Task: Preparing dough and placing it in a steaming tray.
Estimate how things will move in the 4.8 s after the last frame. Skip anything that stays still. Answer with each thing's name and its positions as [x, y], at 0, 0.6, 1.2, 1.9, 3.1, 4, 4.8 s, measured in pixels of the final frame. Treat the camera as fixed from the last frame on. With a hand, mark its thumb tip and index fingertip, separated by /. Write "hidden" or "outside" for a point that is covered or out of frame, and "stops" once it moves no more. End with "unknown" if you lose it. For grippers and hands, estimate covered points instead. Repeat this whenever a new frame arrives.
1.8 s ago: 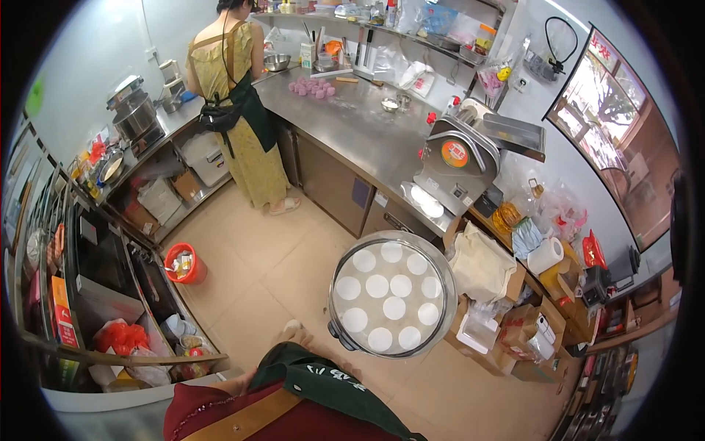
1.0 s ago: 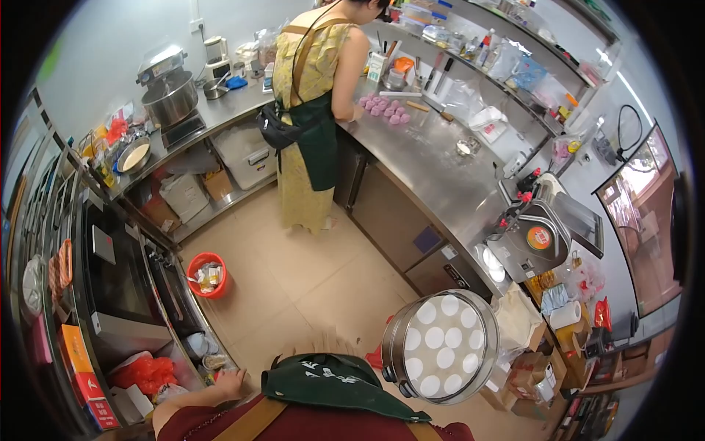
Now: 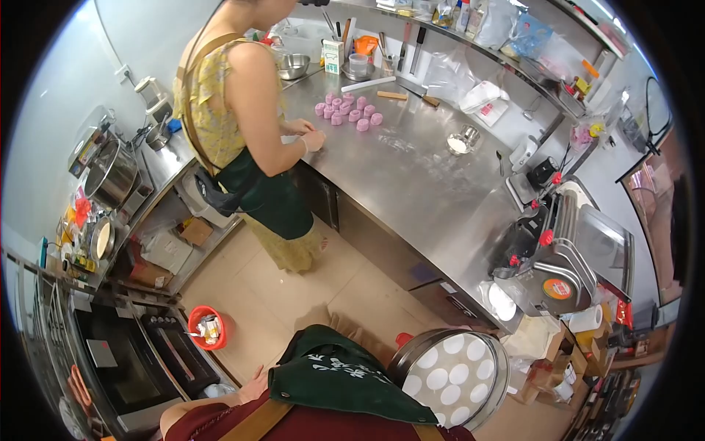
white plastic rolling pin: [368, 84] [368, 84] [368, 84] [368, 84] [371, 84] [404, 210] [407, 217]
left hand: [284, 395]/[284, 368] [297, 261]/[294, 248] [344, 238]/[339, 230] [365, 111]/[361, 103] [344, 98]/[341, 90] [363, 217]/[367, 208] [392, 214]/[390, 195]

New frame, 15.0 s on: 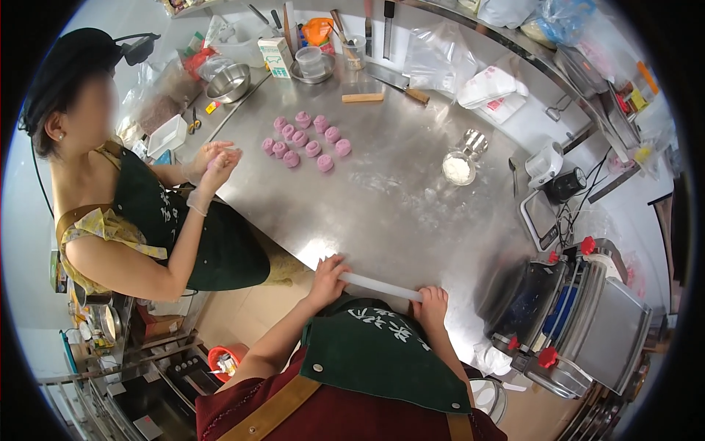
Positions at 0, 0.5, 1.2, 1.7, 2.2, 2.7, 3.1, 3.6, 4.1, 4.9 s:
white plastic rolling pin: [380, 286] [431, 276] [447, 276] [450, 279] [453, 283] [454, 283] [450, 285] [444, 283] [441, 281] [471, 237]
purple dough piece: [325, 163] [325, 163] [325, 163] [325, 163] [325, 163] [325, 163] [325, 163] [344, 178] [412, 237] [410, 236]
left hand: [343, 282]/[347, 268] [225, 199]/[228, 193] [222, 163]/[228, 164] [298, 248]/[299, 246] [341, 223]/[340, 216] [339, 189]/[327, 173] [331, 173]/[313, 159] [346, 187]/[338, 174] [404, 248]/[412, 228] [361, 248]/[355, 226]
right hand: [415, 299]/[422, 292] [436, 309]/[447, 312] [441, 304]/[446, 314] [443, 306]/[448, 318] [444, 308]/[448, 320] [444, 308]/[449, 321] [442, 309]/[448, 321] [439, 309]/[446, 318] [437, 309]/[445, 316] [468, 265]/[480, 262]

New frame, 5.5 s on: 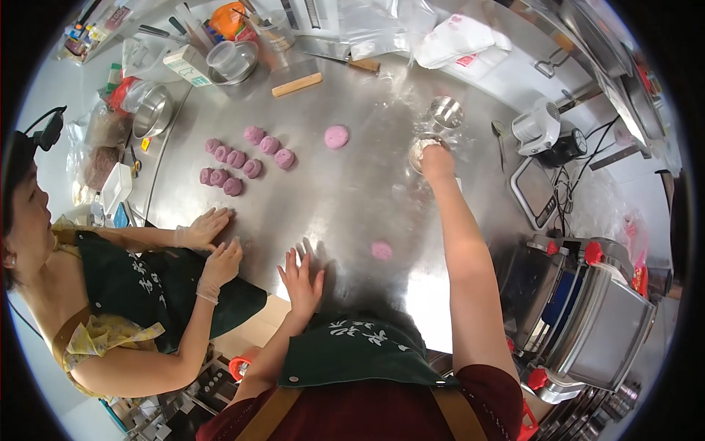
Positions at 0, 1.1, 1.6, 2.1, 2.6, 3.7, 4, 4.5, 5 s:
left hand: [321, 273]/[307, 254] [323, 277]/[318, 264] [393, 262]/[400, 256] [381, 257]/[404, 260] [373, 260]/[405, 266] [355, 264]/[374, 253] [373, 268]/[387, 259] [375, 260]/[372, 241] [382, 260]/[387, 245]
right hand: [423, 160]/[427, 156] [421, 227]/[418, 224] [420, 277]/[392, 268] [385, 287]/[389, 262] [380, 307]/[384, 280] [382, 261]/[378, 247] [373, 277]/[374, 256] [395, 272]/[404, 254] [391, 278]/[397, 259]

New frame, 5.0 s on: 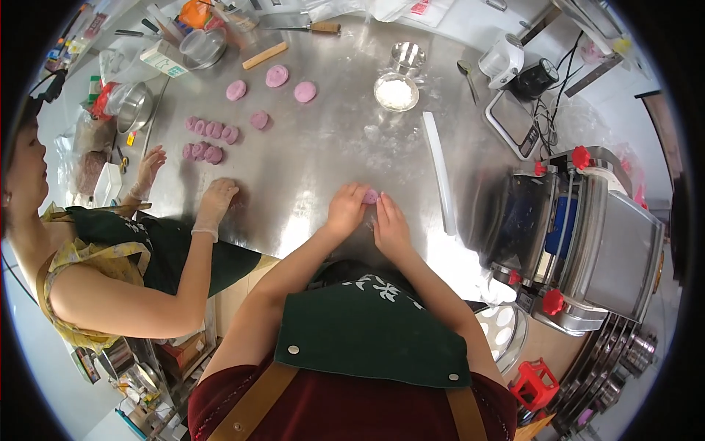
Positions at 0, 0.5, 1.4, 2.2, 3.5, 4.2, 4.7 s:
left hand: [366, 204]/[368, 187] [358, 222]/[368, 197] [357, 219]/[362, 191] [355, 220]/[362, 195] [351, 232]/[361, 211] [355, 220]/[360, 189] [358, 190]/[359, 179]
right hand: [378, 221]/[381, 200] [373, 224]/[370, 202] [368, 218]/[366, 192] [369, 224]/[367, 199] [379, 226]/[381, 207] [364, 220]/[365, 191] [423, 197]/[433, 185]

